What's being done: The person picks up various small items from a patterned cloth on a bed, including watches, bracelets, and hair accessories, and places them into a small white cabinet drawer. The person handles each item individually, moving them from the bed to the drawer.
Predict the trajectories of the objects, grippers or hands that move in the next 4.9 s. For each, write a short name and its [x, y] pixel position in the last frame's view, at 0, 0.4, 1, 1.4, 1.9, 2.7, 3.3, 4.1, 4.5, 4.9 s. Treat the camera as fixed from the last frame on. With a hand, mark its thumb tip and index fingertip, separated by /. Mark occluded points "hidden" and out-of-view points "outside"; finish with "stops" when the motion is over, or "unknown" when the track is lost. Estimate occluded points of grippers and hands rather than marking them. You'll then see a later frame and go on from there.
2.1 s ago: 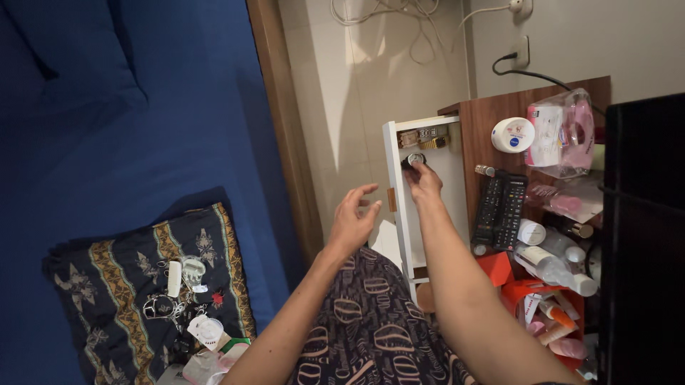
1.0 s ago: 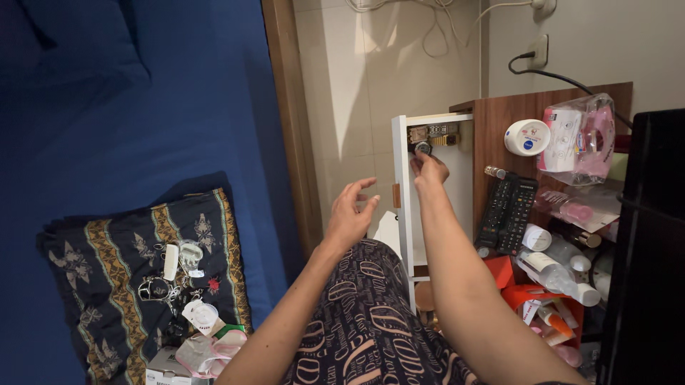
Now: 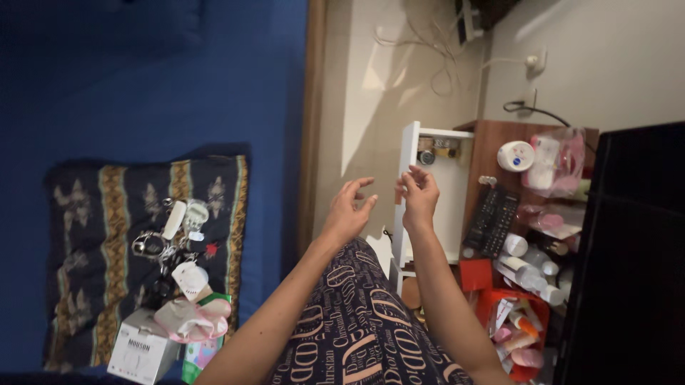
left hand: [375, 198]/[372, 180] [304, 246]/[299, 224] [222, 364]/[212, 339] outside/[218, 382] outside outside [191, 374]/[176, 363] [221, 365]/[200, 340] [206, 359]/[193, 343] [170, 338]/[133, 340]
right hand: [405, 174]/[410, 167] [339, 207]/[343, 198] [254, 307]/[256, 294] [246, 359]/[245, 348] [247, 371]/[246, 364] [238, 338]/[241, 324] [217, 345]/[220, 337] [228, 312]/[223, 301] [221, 315]/[216, 308] [215, 293]/[205, 280]

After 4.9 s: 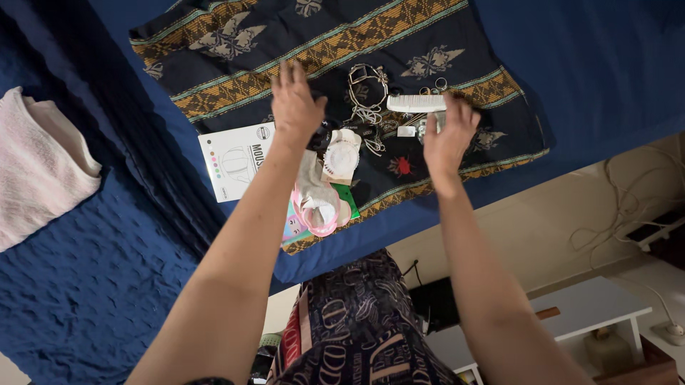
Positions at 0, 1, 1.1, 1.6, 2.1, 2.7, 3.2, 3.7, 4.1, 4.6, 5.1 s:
bunch of small metal rings: [437, 86] [437, 86] [437, 86] [437, 86] [437, 86] [412, 100] [426, 91] [445, 132] [468, 138] [454, 127] [440, 115]
white comb: [416, 103] [366, 107] [365, 106] [379, 113] [365, 106] [374, 108] [374, 108] [374, 108] [393, 110] [379, 113] [373, 110]
bunch of silver bracelets: [367, 83] [367, 83] [367, 83] [350, 80] [373, 94] stops
left hand: [326, 101]/[295, 61] [317, 112]/[272, 66] [316, 113]/[271, 68] [313, 114]/[270, 69] [314, 110]/[273, 67] [316, 113]/[279, 70] [317, 109]/[279, 66] [359, 118]/[368, 89] [394, 139]/[394, 101] [389, 148]/[374, 107] [390, 150]/[371, 105]
right hand: [430, 116]/[446, 93] [366, 107]/[364, 99] [360, 105]/[357, 97] [335, 111]/[339, 101] [350, 114]/[346, 104] [411, 110]/[414, 93] [419, 96]/[423, 84] [460, 106]/[440, 105] [466, 107]/[457, 107] [417, 116]/[425, 108] [443, 86]/[442, 94]

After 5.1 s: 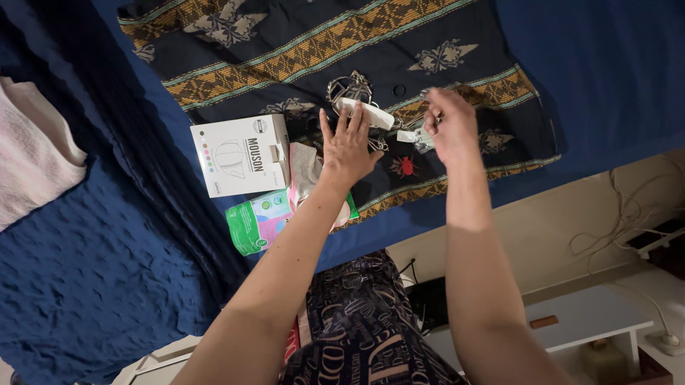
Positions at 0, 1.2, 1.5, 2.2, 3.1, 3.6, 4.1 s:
bunch of small metal rings: [438, 118] hidden hidden [487, 281] outside outside outside
white comb: [367, 112] [366, 117] [371, 117] [426, 74] stops
left hand: [381, 154]/[364, 109] [376, 163]/[365, 112] [375, 160]/[361, 113] [430, 254]/[428, 217] outside outside outside
right hand: [435, 93]/[433, 101] [395, 101]/[402, 84] [406, 103]/[413, 97] [538, 235]/[478, 221] [659, 317]/[645, 307] outside outside

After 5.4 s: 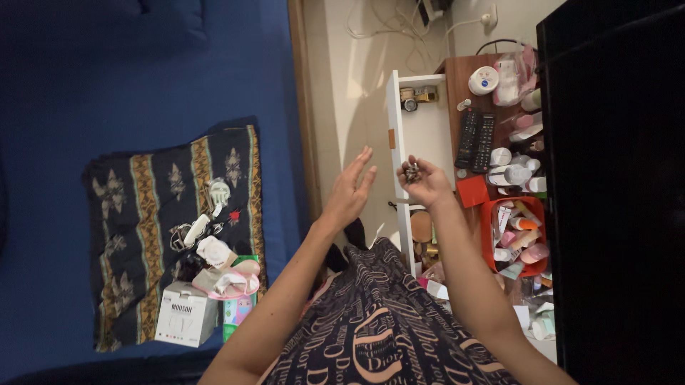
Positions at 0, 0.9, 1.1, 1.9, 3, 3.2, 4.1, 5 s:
bunch of small metal rings: [412, 172] [408, 151] [402, 145] [398, 134] [395, 136] [397, 136] [396, 136] [404, 131]
left hand: [373, 170]/[369, 149] [378, 144]/[373, 131] [380, 139]/[374, 126] [376, 142]/[370, 130] [379, 144]/[372, 134] [379, 144]/[373, 134] [376, 146]/[370, 136] [371, 146]/[365, 133]
right hand: [420, 159]/[411, 159] [411, 145]/[405, 144] [404, 139]/[401, 138] [402, 143]/[399, 132] [402, 139]/[404, 138] [399, 135]/[402, 138] [401, 141]/[400, 133] [403, 142]/[408, 137]

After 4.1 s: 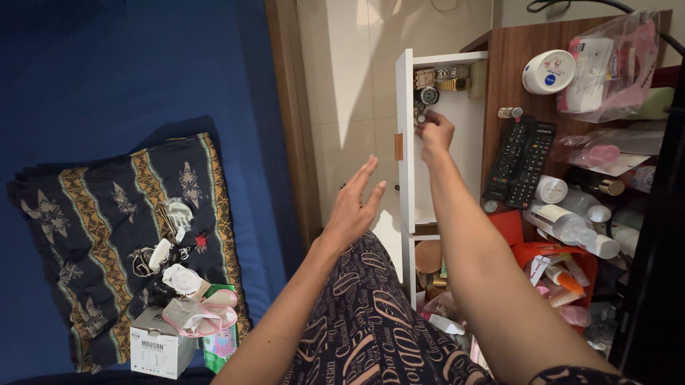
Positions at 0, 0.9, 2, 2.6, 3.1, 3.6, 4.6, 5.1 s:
bunch of small metal rings: [421, 120] [454, 226] stops
white comb: [159, 253] [159, 253] [159, 253] [159, 253] [159, 253] [159, 253] [184, 294] [157, 350]
bunch of silver bracelets: [142, 260] [142, 260] [142, 260] [142, 260] [142, 260] [142, 260] [170, 287] [145, 326]
left hand: [382, 185]/[375, 159] [374, 194]/[366, 162] [221, 370]/[201, 331] outside outside outside outside outside
right hand: [427, 124]/[427, 111] [430, 131]/[437, 121] [289, 275]/[289, 254] [231, 355]/[226, 343] [209, 340]/[206, 334] [195, 301]/[195, 295] [171, 287]/[170, 280] [140, 335]/[133, 329]

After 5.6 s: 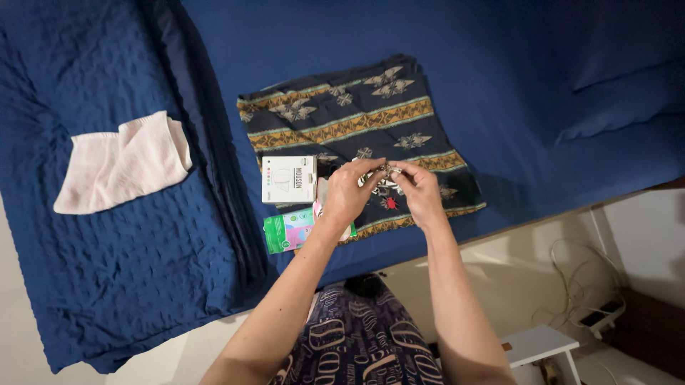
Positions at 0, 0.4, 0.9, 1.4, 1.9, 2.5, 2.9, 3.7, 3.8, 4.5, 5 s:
white comb: [390, 170] [420, 185] [509, 229] stops
bunch of silver bracelets: [386, 173] [409, 196] [477, 204] [503, 219] [508, 216] [513, 218] [491, 213] [492, 203] [486, 201] [457, 211] [458, 199]
left hand: [383, 174]/[381, 160] [396, 174]/[398, 172] [443, 181]/[446, 187] [479, 186]/[480, 184] [479, 180]/[483, 180] [478, 184]/[483, 189] [471, 185]/[471, 180] [459, 190]/[455, 194] [456, 188]/[451, 190] [441, 191]/[433, 188] [444, 184]/[442, 189]
right hand: [392, 175]/[388, 166] [430, 183]/[423, 174] [492, 198]/[477, 191] [479, 208]/[479, 206] [501, 204]/[490, 208] [521, 192]/[507, 197] [489, 189]/[478, 190] [514, 179]/[497, 179] [514, 176]/[494, 175] [457, 206]/[458, 209] [473, 172]/[470, 163]

